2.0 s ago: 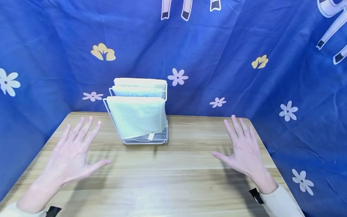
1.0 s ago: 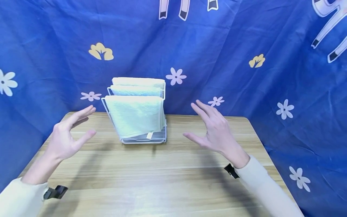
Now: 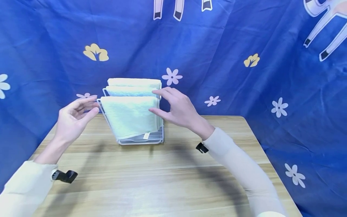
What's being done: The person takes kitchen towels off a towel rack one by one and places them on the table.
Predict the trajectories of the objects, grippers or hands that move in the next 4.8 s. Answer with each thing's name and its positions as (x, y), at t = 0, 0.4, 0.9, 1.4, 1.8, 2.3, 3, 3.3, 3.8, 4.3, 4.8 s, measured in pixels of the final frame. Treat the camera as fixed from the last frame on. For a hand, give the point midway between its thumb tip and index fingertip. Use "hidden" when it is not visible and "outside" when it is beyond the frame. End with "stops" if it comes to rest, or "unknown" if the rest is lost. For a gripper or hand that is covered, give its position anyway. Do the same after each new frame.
light green towel: (132, 116) (132, 116) (132, 116) (132, 116) (133, 116) (134, 114) (134, 108) (136, 105) (141, 99) (147, 95) (152, 91)
right hand: (142, 102) (131, 101) (125, 102) (123, 101) (123, 100) (124, 98) (128, 91) (131, 87) (138, 81) (147, 77) (155, 73)

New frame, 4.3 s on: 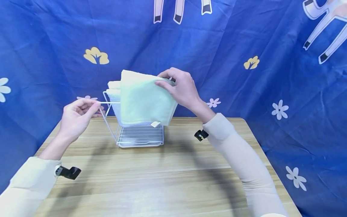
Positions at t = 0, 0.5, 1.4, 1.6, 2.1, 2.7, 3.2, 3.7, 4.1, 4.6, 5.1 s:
light green towel: (147, 98) (152, 94) (161, 84) (164, 82) (172, 79) (189, 83) (202, 99) (200, 112) (197, 124) (194, 132) (192, 140)
right hand: (147, 80) (155, 77) (170, 68) (173, 67) (182, 63) (195, 63) (201, 79) (198, 96) (193, 108) (189, 118) (188, 126)

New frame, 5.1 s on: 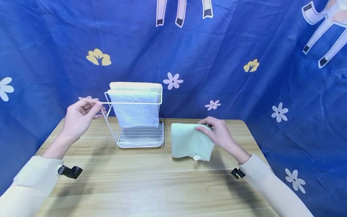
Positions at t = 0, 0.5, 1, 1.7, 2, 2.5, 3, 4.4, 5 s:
light green towel: (192, 141) (192, 149) (188, 148) (186, 143) (185, 142) (184, 139) (184, 136) (184, 138) (185, 139)
right hand: (188, 127) (187, 135) (184, 134) (181, 126) (180, 124) (177, 122) (177, 120) (179, 122) (183, 117)

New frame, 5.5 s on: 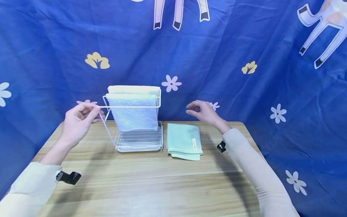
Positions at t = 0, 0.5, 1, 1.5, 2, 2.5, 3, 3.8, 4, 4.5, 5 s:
light blue towel: (133, 112) (133, 112) (133, 112) (133, 112) (133, 112) (133, 112) (134, 112) (135, 111) (135, 110) (136, 104) (139, 97)
right hand: (177, 110) (168, 102) (152, 94) (138, 91) (132, 95) (129, 97) (127, 98) (128, 97) (129, 95) (132, 88) (140, 81)

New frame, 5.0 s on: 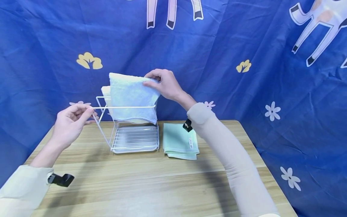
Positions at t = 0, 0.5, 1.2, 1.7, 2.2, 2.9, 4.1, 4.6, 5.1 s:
light blue towel: (133, 98) (136, 86) (143, 75) (150, 71) (160, 72) (179, 89) (184, 143) (170, 163) (152, 176)
right hand: (134, 81) (142, 73) (155, 66) (164, 65) (174, 68) (190, 80) (185, 130) (168, 150) (147, 164)

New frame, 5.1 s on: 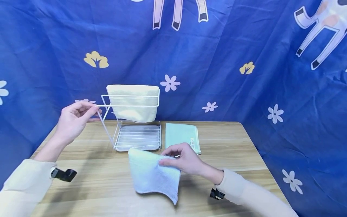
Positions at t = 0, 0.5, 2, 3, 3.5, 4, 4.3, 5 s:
light blue towel: (155, 174) (137, 190) (133, 187) (126, 187) stops
right hand: (150, 162) (131, 178) (130, 165) (126, 161) (131, 154) (146, 128) (152, 113) (145, 86)

